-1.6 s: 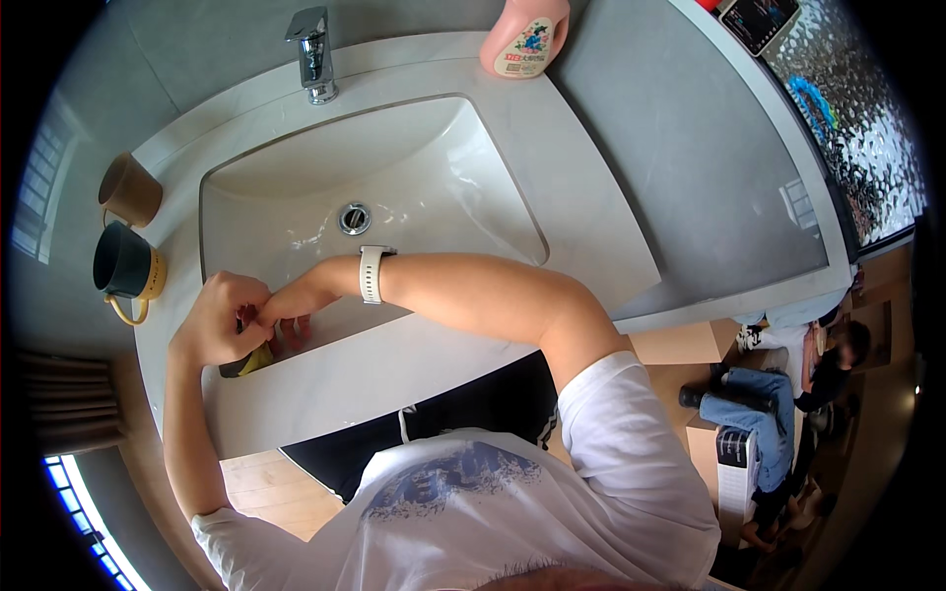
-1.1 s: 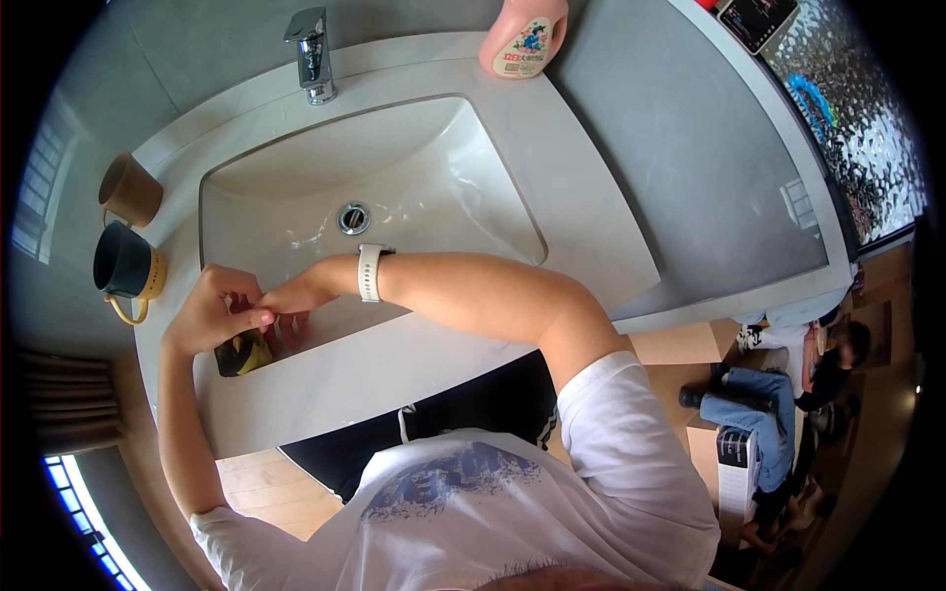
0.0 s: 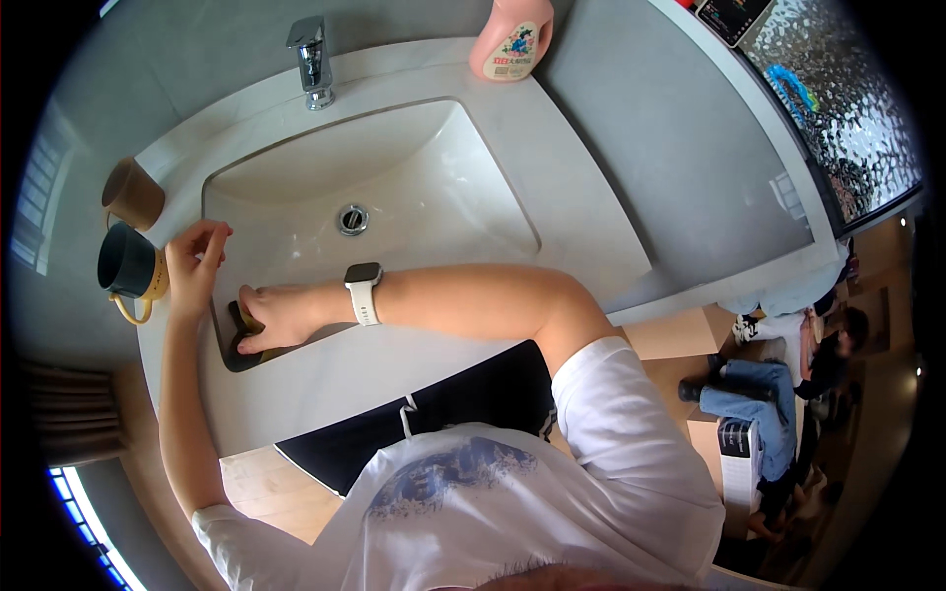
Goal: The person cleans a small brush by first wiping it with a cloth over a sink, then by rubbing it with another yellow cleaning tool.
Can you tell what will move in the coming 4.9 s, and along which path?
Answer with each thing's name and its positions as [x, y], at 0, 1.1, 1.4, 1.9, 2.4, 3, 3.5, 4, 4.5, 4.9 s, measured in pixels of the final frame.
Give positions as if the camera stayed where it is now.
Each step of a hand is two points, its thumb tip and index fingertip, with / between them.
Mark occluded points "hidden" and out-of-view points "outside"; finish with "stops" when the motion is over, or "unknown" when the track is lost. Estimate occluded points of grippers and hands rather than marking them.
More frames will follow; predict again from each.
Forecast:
yellow and dark gray cleaning cloth: [248, 331] [239, 272] [270, 324] [422, 213] [399, 221] [420, 251] [418, 248] stops
left hand: [223, 228]/[228, 237] [231, 212]/[228, 221] [236, 213]/[230, 223] [236, 217]/[232, 226] [237, 218]/[231, 227] [239, 227]/[233, 235] stops
right hand: [244, 354]/[260, 318] [248, 265]/[236, 236] [292, 332]/[274, 317] [436, 216]/[428, 200] [412, 223]/[394, 198] [424, 261]/[404, 228] [452, 269]/[409, 239] [455, 255]/[408, 244] [443, 261]/[407, 243] [454, 249]/[416, 220]

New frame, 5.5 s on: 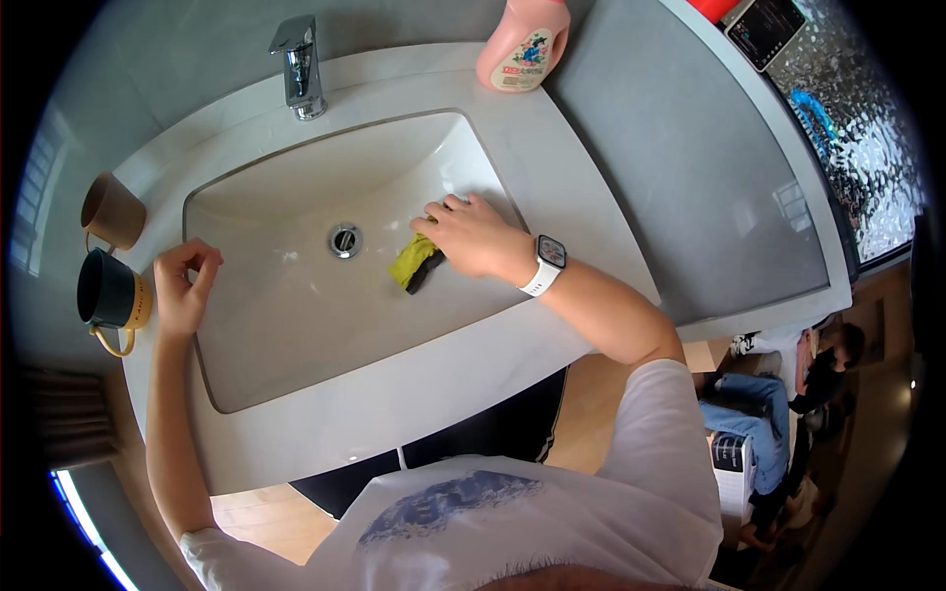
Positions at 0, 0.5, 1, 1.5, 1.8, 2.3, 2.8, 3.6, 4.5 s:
yellow and dark gray cleaning cloth: [418, 262] [415, 257] [418, 258] [410, 264] [410, 266] [380, 257] [378, 238] [389, 267] [391, 276]
right hand: [457, 244]/[425, 225] [447, 243]/[428, 225] [454, 244]/[421, 222] [436, 266]/[418, 234] [445, 256]/[426, 243] [405, 240]/[392, 245] [405, 228]/[389, 232] [418, 252]/[402, 254] [420, 259]/[405, 260]

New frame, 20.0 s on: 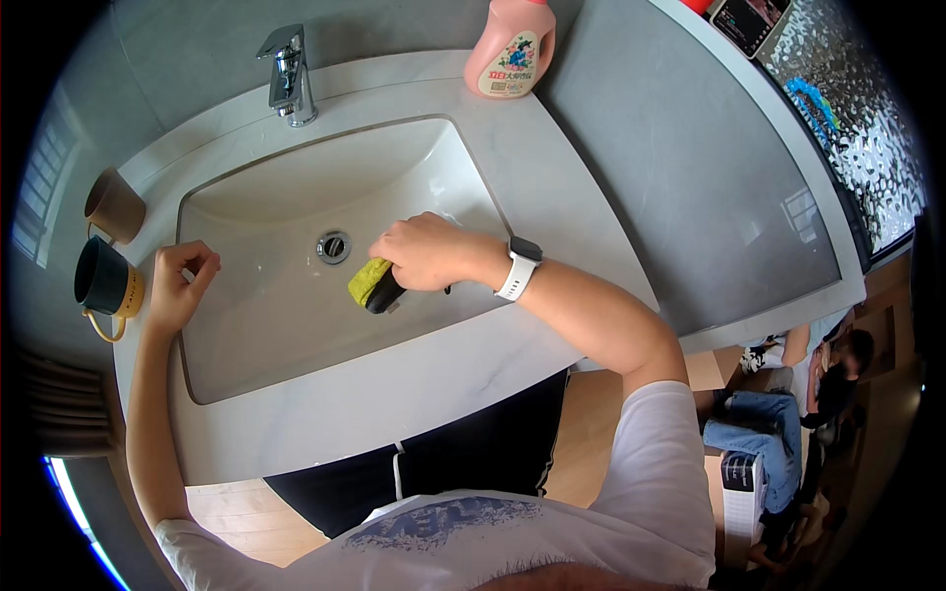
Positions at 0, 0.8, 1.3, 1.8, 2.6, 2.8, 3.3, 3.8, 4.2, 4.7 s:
yellow and dark gray cleaning cloth: [377, 284] [370, 279] [370, 278] [372, 273] [381, 274] [382, 274] [381, 274] [379, 271] [379, 270] [375, 265]
left hand: [213, 257]/[207, 269] [218, 260]/[213, 269] [224, 270]/[217, 276] stops
right hand: [409, 264]/[396, 270] [404, 261]/[394, 263] [404, 258]/[390, 263] [400, 258]/[385, 259] [398, 250]/[391, 259] [398, 250]/[388, 257] [399, 251]/[384, 255] [397, 250]/[386, 255] stops

